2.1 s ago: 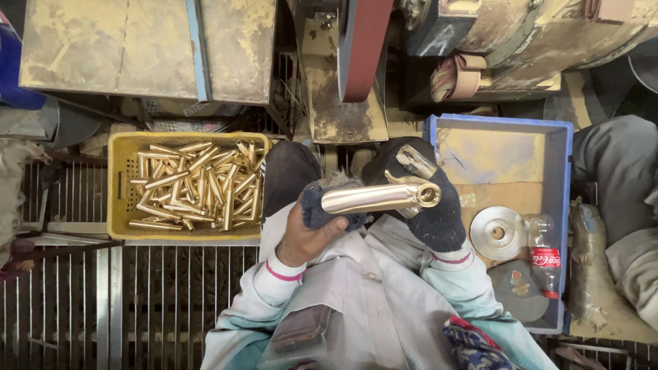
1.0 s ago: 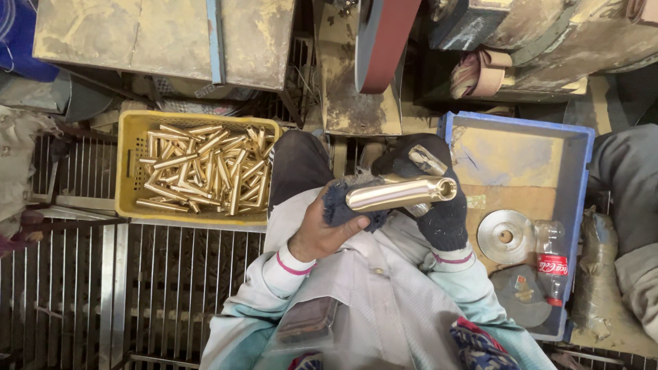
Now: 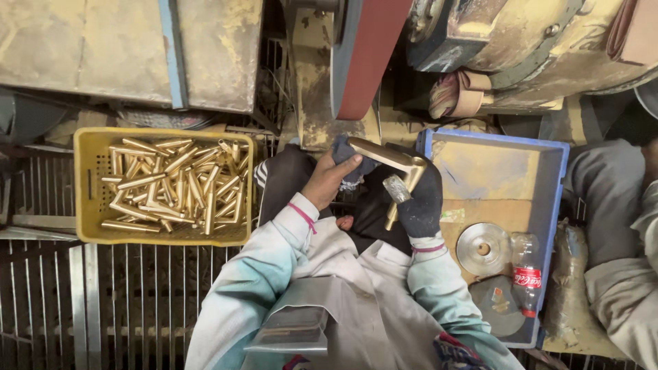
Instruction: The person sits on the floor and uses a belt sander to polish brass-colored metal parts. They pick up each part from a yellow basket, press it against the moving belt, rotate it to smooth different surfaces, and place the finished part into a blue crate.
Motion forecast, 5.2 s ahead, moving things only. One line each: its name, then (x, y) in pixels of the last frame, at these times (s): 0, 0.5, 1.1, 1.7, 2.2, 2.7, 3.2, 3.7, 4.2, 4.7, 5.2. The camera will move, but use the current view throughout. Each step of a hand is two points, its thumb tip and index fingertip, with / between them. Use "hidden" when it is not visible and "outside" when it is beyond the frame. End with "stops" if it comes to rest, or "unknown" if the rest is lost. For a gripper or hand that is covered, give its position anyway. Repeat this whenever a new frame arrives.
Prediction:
L-shaped brass lever handle: (396, 160) (389, 145) (380, 161) (399, 217) (383, 244) (381, 254) (379, 245) (361, 218) (347, 187) (303, 179) (162, 192)
dark blue cloth rag: (347, 159) (346, 147) (336, 165) (331, 229) (307, 242) (305, 273) (310, 270) (308, 236) (346, 227) (326, 218) (211, 207)
left hand: (356, 157)/(359, 145) (355, 140)/(357, 133) (346, 162)/(346, 153) (355, 245)/(348, 206) (332, 262)/(326, 220) (334, 286)/(332, 251) (336, 285)/(331, 244) (327, 246)/(321, 210) (363, 250)/(351, 214) (330, 222)/(325, 201) (199, 193)/(203, 187)
right hand: (389, 181)/(402, 158) (382, 161)/(390, 149) (383, 177)/(391, 152) (403, 203)/(418, 175) (396, 240)/(410, 208) (392, 231)/(401, 210) (386, 233)/(400, 209) (370, 233)/(382, 200) (343, 219)/(352, 190) (318, 210)/(317, 180) (343, 189)/(343, 175)

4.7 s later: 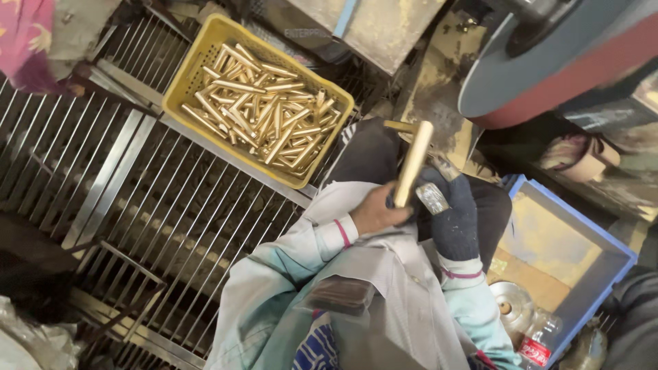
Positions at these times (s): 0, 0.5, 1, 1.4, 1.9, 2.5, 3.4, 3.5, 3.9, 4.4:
L-shaped brass lever handle: (413, 159) (276, 106) (260, 129) hidden hidden hidden hidden hidden hidden hidden
dark blue cloth rag: (403, 206) (307, 142) (286, 152) (258, 122) (313, 170) (307, 151) (383, 162) (387, 168) (394, 174) (397, 174)
left hand: (408, 211)/(409, 191) (307, 124)/(309, 122) (282, 121)/(282, 128) (271, 107)/(257, 109) (328, 164)/(313, 158) (321, 136)/(313, 128) (388, 170)/(387, 151) (391, 177)/(393, 159) (391, 186)/(398, 167) (394, 187)/(401, 166)
right hand: (426, 191)/(437, 165) (431, 189)/(434, 178) (419, 186)/(421, 175) (415, 182)/(418, 172) (415, 183)/(416, 173) (406, 188)/(408, 177) (405, 179)/(411, 174) (411, 179)/(413, 172) stops

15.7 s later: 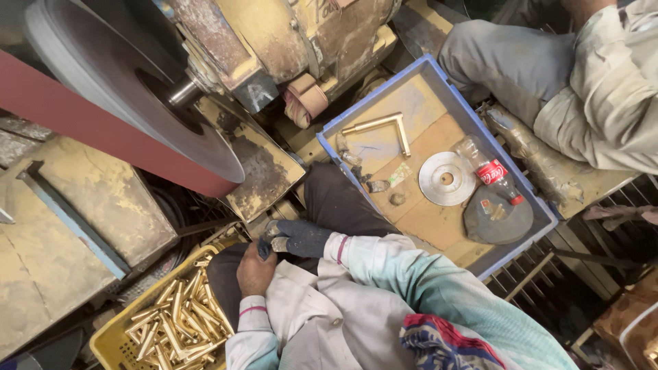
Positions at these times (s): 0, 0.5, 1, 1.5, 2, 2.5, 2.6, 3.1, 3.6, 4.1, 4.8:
L-shaped brass lever handle: (382, 121) (382, 121) (382, 121) (394, 91) (380, 109) (378, 119) (377, 123) (395, 145) (277, 241) (271, 287) (273, 276)
dark blue cloth rag: (265, 247) (268, 242) (264, 249) (267, 246) (274, 243) (271, 242) (272, 240) (282, 248) (293, 254) (282, 268) (286, 268)
left hand: (274, 247)/(261, 238) (275, 245)/(260, 236) (276, 246)/(262, 238) (280, 242)/(265, 235) (285, 241)/(271, 233) (283, 239)/(269, 232) (283, 239)/(269, 231) (281, 240)/(283, 231) (278, 244)/(300, 233) (283, 260)/(282, 252) (277, 253)/(280, 249)
right hand: (270, 244)/(263, 236) (287, 225)/(276, 212) (377, 135)/(383, 126) (362, 122)/(365, 101) (370, 147)/(375, 142) (361, 128)/(396, 124) (366, 128)/(401, 123) (384, 148)/(399, 133) (288, 260)/(279, 226) (314, 255)/(301, 224) (317, 246)/(305, 226)

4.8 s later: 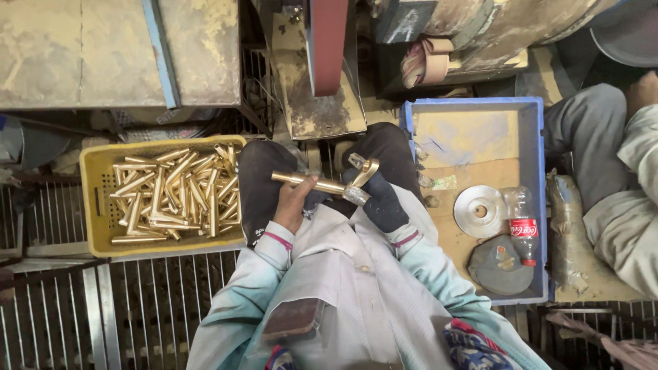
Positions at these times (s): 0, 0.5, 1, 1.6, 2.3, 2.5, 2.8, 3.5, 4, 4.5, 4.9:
L-shaped brass lever handle: (331, 186) (316, 183) (311, 162) (312, 153) (314, 168) (314, 161) (313, 160) (310, 159) (310, 166) (309, 157) (305, 160)
dark blue cloth rag: (311, 196) (301, 189) (303, 182) (303, 175) (306, 187) (304, 178) (303, 177) (301, 179) (301, 184) (298, 171) (299, 177)
left hand: (313, 178)/(315, 177) (301, 184)/(304, 171) (298, 164)/(301, 159) (297, 154)/(301, 155) (298, 165)/(305, 168) (296, 156)/(302, 158) (296, 154)/(299, 156) (294, 157)/(301, 159) (292, 163)/(294, 164) (293, 150)/(297, 150) (296, 162)/(300, 158)
right hand: (352, 194)/(353, 171) (337, 192)/(336, 158) (330, 155)/(328, 137) (324, 136)/(329, 132) (324, 145)/(324, 143) (323, 138)/(326, 131) (328, 133)/(327, 130) (322, 144)/(326, 138) (321, 143)/(321, 142) (325, 136)/(324, 132) (327, 156)/(324, 131)

